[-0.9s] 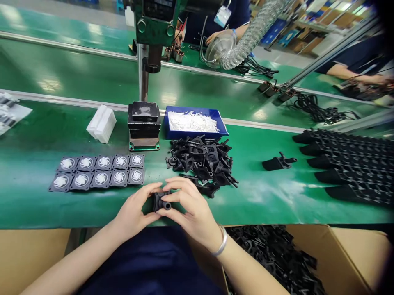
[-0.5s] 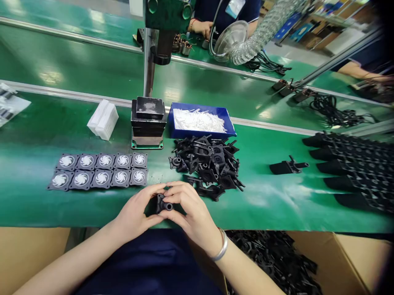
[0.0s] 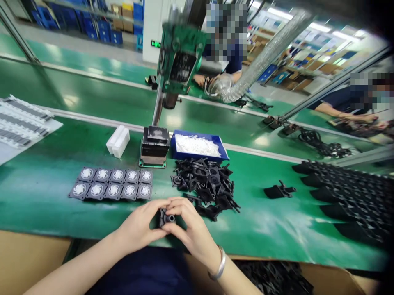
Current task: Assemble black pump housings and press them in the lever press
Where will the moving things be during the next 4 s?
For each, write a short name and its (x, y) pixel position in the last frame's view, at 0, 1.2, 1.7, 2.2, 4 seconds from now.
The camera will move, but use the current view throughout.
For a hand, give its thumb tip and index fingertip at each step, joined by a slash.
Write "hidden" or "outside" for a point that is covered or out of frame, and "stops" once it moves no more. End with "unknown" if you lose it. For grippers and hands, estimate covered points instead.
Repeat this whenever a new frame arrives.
black pump housing with cover: (166, 218) (156, 123) (156, 122) (166, 139) (290, 160)
left hand: (165, 228)/(171, 205) (164, 128)/(160, 117) (165, 127)/(160, 117) (176, 147)/(171, 132) unknown

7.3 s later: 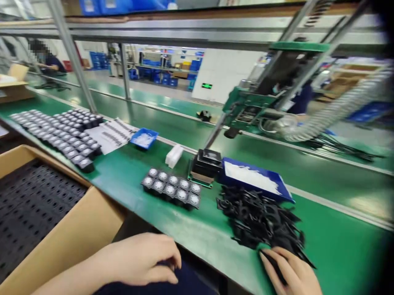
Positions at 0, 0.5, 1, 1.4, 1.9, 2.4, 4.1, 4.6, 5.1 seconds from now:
press lever with red knob: (320, 66) hidden hidden hidden hidden hidden (330, 46) outside outside
black housing with white impeller: (194, 200) (197, 200) (196, 222) (200, 230) (196, 228) (195, 231) (208, 149) (209, 151) (206, 149)
black pump cover with nozzle: (271, 261) (263, 284) (208, 251) (212, 255) (197, 244) (197, 243) (208, 146) (210, 147) (208, 145)
left hand: (173, 275)/(177, 259) (195, 207)/(202, 195) (197, 227)/(208, 210) (204, 238)/(202, 214) (203, 238)/(202, 215) (203, 237)/(203, 213) (226, 149)/(221, 140) stops
right hand: (263, 262)/(264, 252) (263, 269)/(256, 254) (213, 243)/(218, 222) (217, 241)/(219, 235) (208, 229)/(211, 224) (202, 229)/(204, 222) outside unknown

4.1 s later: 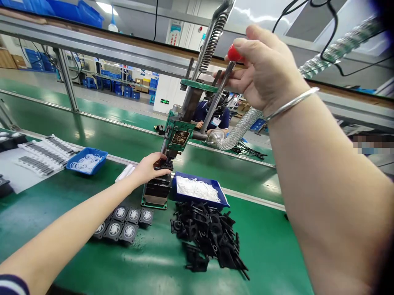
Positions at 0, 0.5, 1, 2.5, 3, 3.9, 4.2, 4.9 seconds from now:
press lever with red knob: (220, 92) (264, 118) (261, 133) hidden hidden hidden hidden hidden
black housing with white impeller: (161, 168) (163, 169) (160, 166) (289, 251) stops
black pump cover with nozzle: (164, 162) (166, 163) (162, 161) (296, 247) stops
black housing with white impeller: (146, 217) (146, 217) (146, 217) (168, 243) (166, 251) (163, 267) (158, 263) (156, 264)
black pump cover with nozzle: hidden hidden hidden (252, 265) outside (185, 278) (164, 266) (162, 267)
left hand: (170, 171)/(167, 161) (170, 171)/(167, 162) (170, 172)/(166, 161) (167, 249)/(169, 236) unknown
right hand: (239, 43)/(250, 32) (248, 128)/(309, 93) (223, 136)/(273, 91) (257, 260)/(257, 257) outside/(245, 290) (179, 284)/(184, 278) (159, 275)/(163, 265) (157, 274)/(162, 264)

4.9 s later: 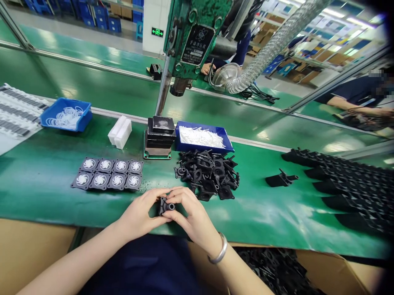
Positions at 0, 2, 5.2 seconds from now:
black housing with white impeller: (162, 206) (164, 107) hidden
black pump cover with nozzle: (168, 206) (166, 103) hidden
left hand: (167, 215)/(170, 193) (172, 114)/(164, 103) (143, 191)/(148, 168)

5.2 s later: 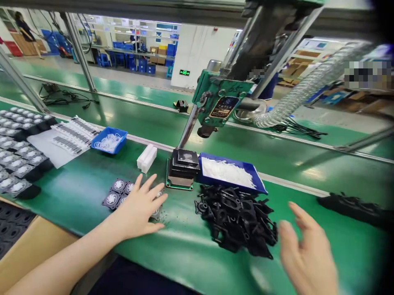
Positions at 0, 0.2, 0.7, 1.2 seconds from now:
left hand: (162, 221)/(169, 197) (151, 209)/(160, 194) (167, 177)/(165, 150) unknown
right hand: (281, 227)/(293, 204) (221, 220)/(222, 206) (194, 210)/(195, 197) (173, 204)/(180, 185)

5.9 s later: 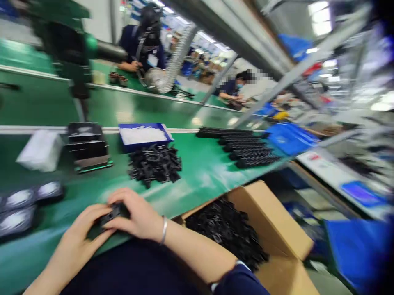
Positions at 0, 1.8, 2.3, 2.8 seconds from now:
black housing with white impeller: (108, 220) (84, 124) (81, 124) (80, 150)
black pump cover with nozzle: (115, 213) (83, 116) (80, 116) (88, 143)

